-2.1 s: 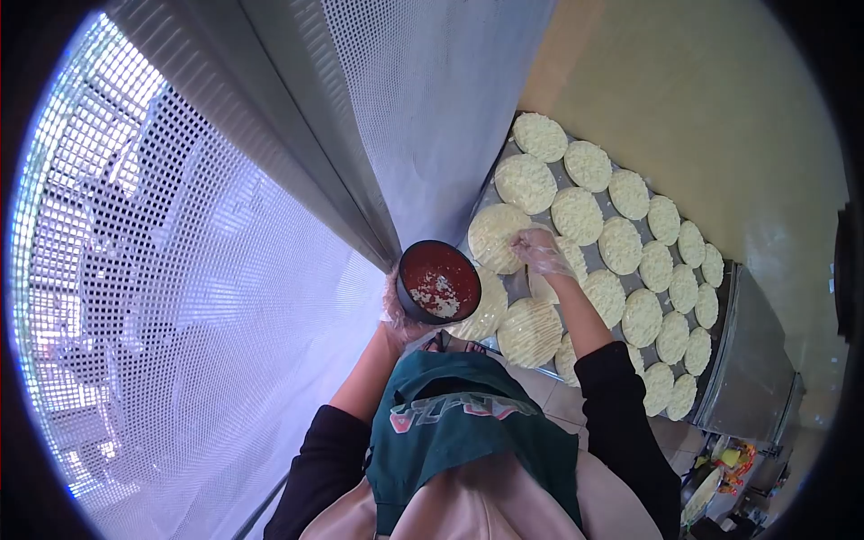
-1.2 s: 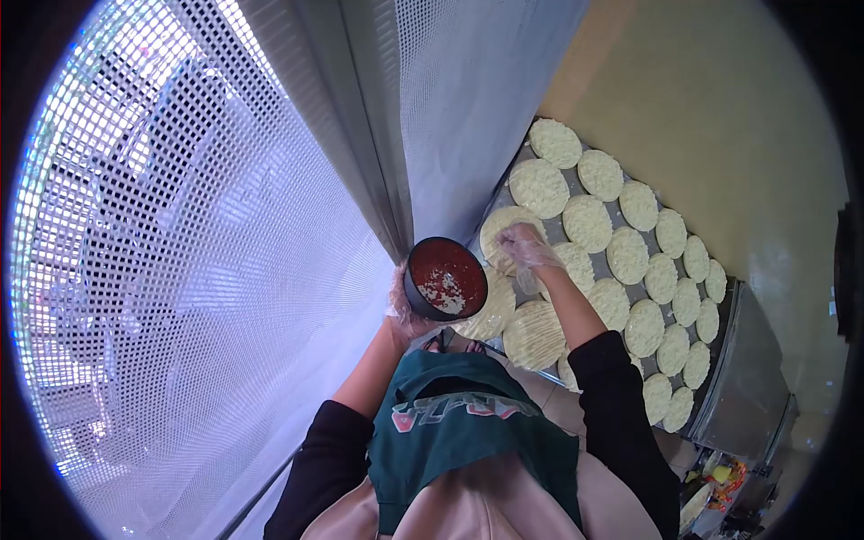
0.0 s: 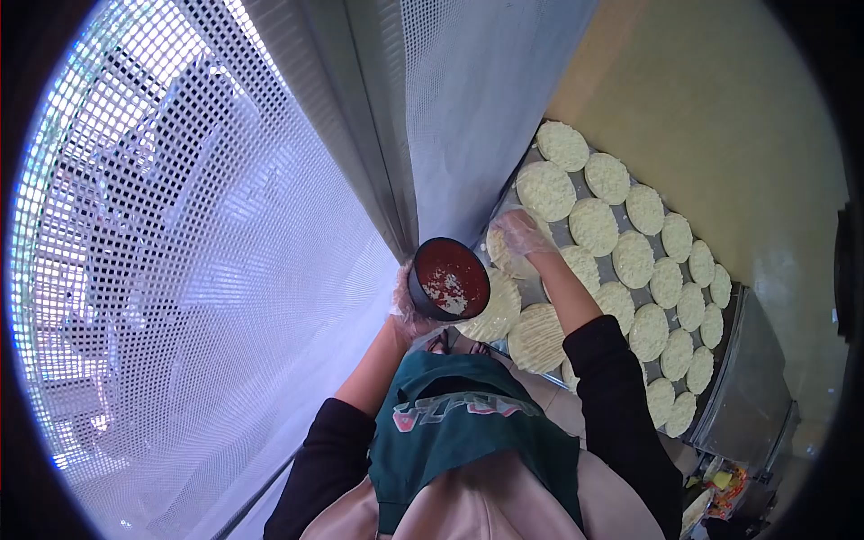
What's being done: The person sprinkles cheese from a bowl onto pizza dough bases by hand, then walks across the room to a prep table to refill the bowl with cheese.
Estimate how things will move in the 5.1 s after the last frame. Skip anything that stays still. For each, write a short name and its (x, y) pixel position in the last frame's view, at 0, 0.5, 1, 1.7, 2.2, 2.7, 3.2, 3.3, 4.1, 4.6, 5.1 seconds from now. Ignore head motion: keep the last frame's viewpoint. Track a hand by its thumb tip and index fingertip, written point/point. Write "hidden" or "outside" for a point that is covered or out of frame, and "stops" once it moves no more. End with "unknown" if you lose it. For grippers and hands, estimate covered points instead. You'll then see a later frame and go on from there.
black bowl with red interior, nearly empty: (450, 279) (449, 280) (449, 281) (450, 283) (454, 292) (458, 292) (473, 293) (471, 290) stops
left hand: (411, 258)/(453, 259) (411, 257)/(453, 258) (414, 261)/(456, 259) (413, 266)/(454, 266) (426, 269)/(462, 272) (419, 270)/(451, 269) (439, 265)/(479, 269) (436, 263)/(474, 265) unknown
right hand: (499, 227)/(494, 226) (531, 222)/(526, 218) (484, 246)/(482, 240) (510, 239)/(508, 236) (455, 318)/(444, 297) (448, 324)/(438, 314) (473, 288)/(462, 282) (500, 260)/(491, 255) (522, 215)/(520, 216) (539, 238)/(537, 235) (534, 245)/(530, 243)

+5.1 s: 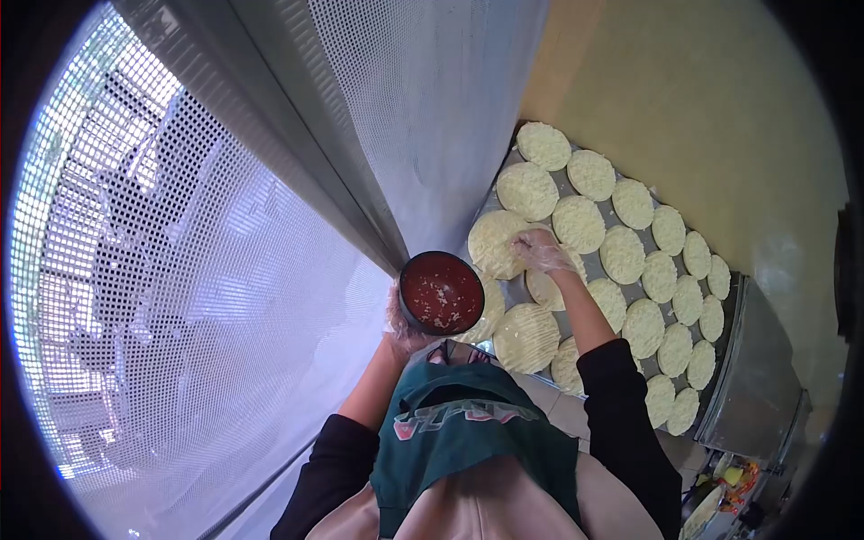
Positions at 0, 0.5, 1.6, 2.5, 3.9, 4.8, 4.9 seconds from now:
black bowl with red interior, nearly empty: (443, 293) (444, 295) (498, 350) (466, 326) (704, 499) outside outside
right hand: (515, 248)/(512, 246) (507, 258)/(505, 252) (477, 378)/(471, 363) (559, 346)/(557, 339) (614, 516)/(615, 512) outside outside

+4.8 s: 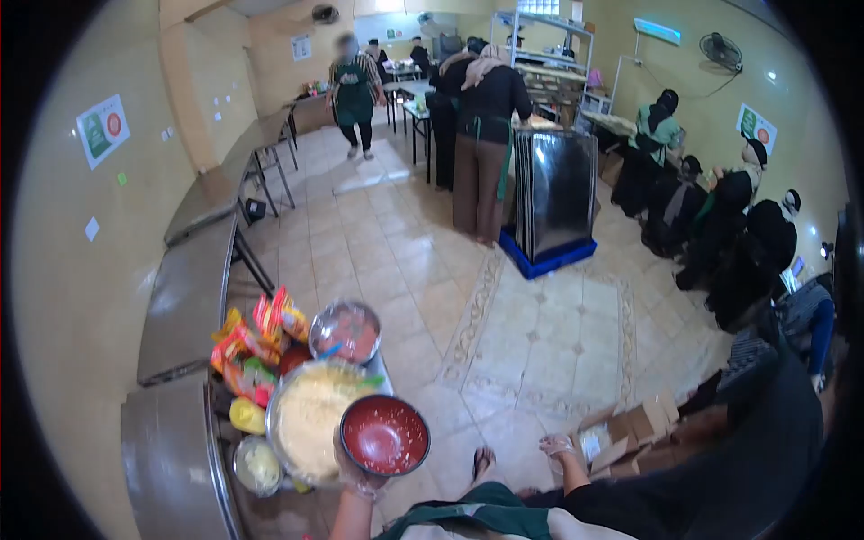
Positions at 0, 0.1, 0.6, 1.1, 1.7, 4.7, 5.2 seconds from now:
black bowl with red interior, nearly empty: (385, 435) (395, 390) (390, 287) (437, 163) (404, 131) (368, 86) (365, 81)
left hand: (338, 426)/(372, 413) (358, 386)/(388, 373) (368, 290)/(385, 283) (415, 159)/(431, 161) (391, 127)/(400, 131) (360, 84)/(366, 86) (359, 80)/(365, 82)
right hand: (538, 447)/(540, 439) (547, 418)/(548, 413) (477, 307)/(474, 308) (538, 281)/(540, 282) (426, 176)/(426, 179) (396, 129)/(397, 131) (395, 119)/(395, 121)

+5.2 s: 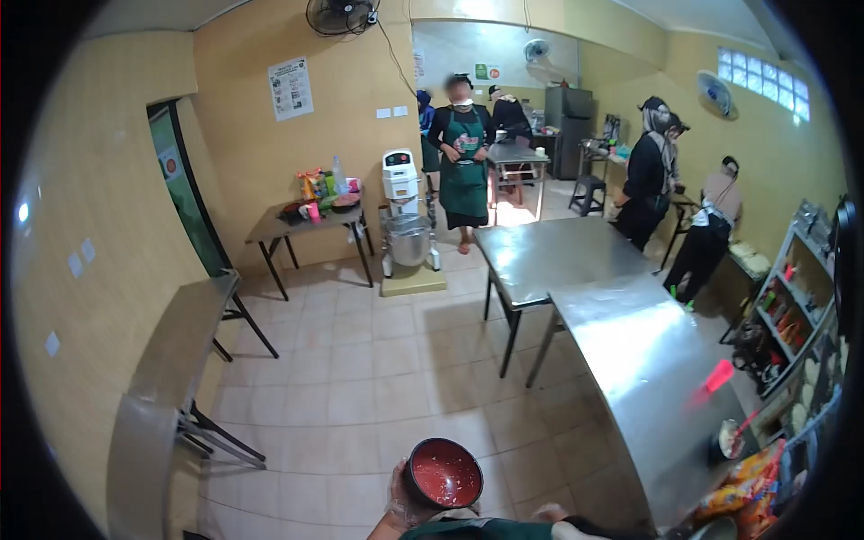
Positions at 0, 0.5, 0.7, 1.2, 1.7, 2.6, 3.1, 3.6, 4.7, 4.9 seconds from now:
black bowl with red interior, nearly empty: (443, 474) (389, 334) (412, 276) (466, 219) (484, 195) (441, 181) (474, 164) (521, 152) (569, 140) (561, 136)
left hand: (404, 460)/(442, 453) (360, 323)/(386, 322) (386, 266)/(410, 268) (448, 207)/(464, 214) (470, 188)/(481, 193) (428, 176)/(440, 181) (467, 158)/(475, 165) (514, 148)/(521, 151) (563, 137)/(568, 139) (555, 134)/(559, 136)
right hand: (534, 518)/(531, 516) (467, 356)/(467, 357) (469, 290)/(470, 298) (501, 251)/(495, 254) (479, 240)/(475, 245) (467, 222)/(465, 226) (496, 247)/(497, 250) (543, 224)/(545, 230) (589, 197)/(590, 199) (575, 157)/(575, 159)

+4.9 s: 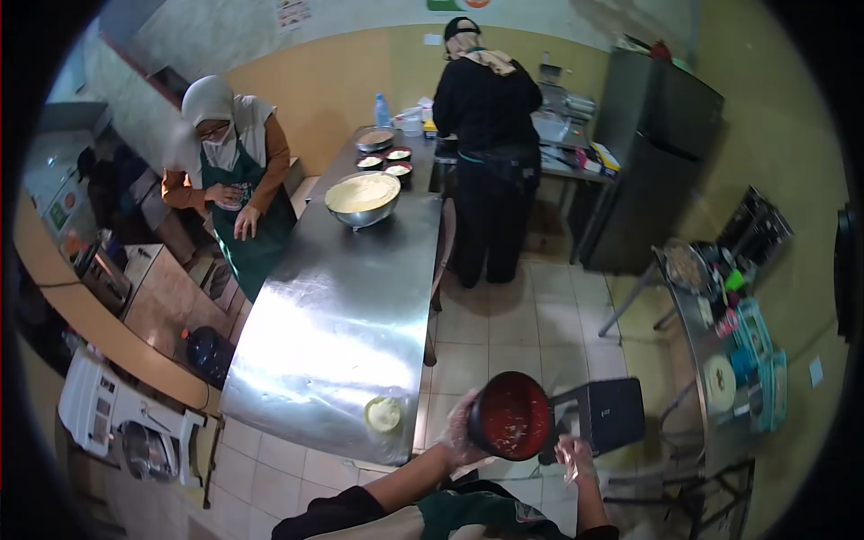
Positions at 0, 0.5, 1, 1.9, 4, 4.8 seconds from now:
black bowl with red interior, nearly empty: (510, 416) (502, 251) (468, 189) (430, 174) hidden hidden
black and red bowl full of shredded cheese: (397, 173) (397, 173) (397, 173) (405, 154) hidden hidden
left hand: (478, 394)/(509, 396) (468, 240)/(487, 243) (418, 173)/(415, 185) (411, 174)/(409, 172) unknown
right hand: (563, 442)/(561, 443) (517, 237)/(512, 246) (481, 183)/(474, 190) (437, 167)/(442, 175) outside (205, 521)/(206, 520)

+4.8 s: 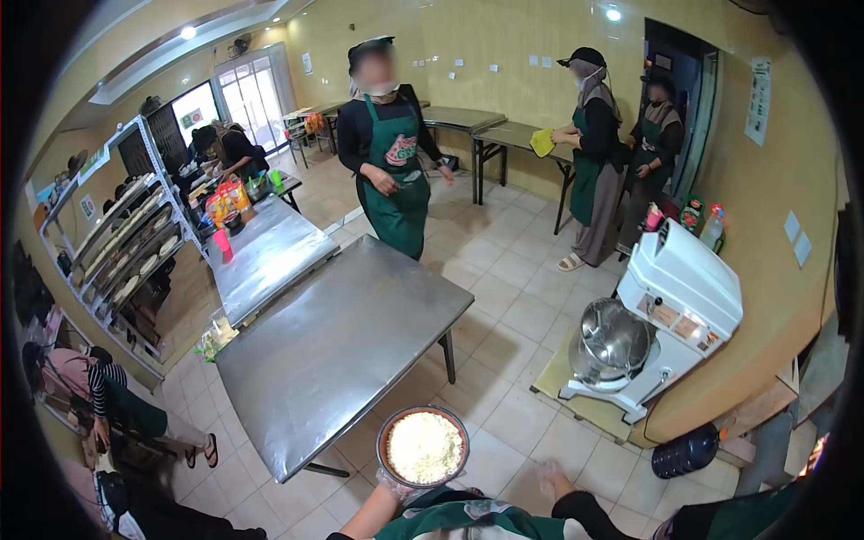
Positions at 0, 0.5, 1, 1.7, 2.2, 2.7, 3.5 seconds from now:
black and red bowl full of shredded cheese: hidden hidden (431, 286) (369, 277) (361, 280) (362, 269) (378, 244)
right hand: (538, 471)/(537, 464) (527, 369)/(529, 370) (502, 329)/(502, 330) (466, 320)/(469, 325) (462, 314)/(462, 319) (469, 321)/(471, 323) (464, 299)/(465, 300)

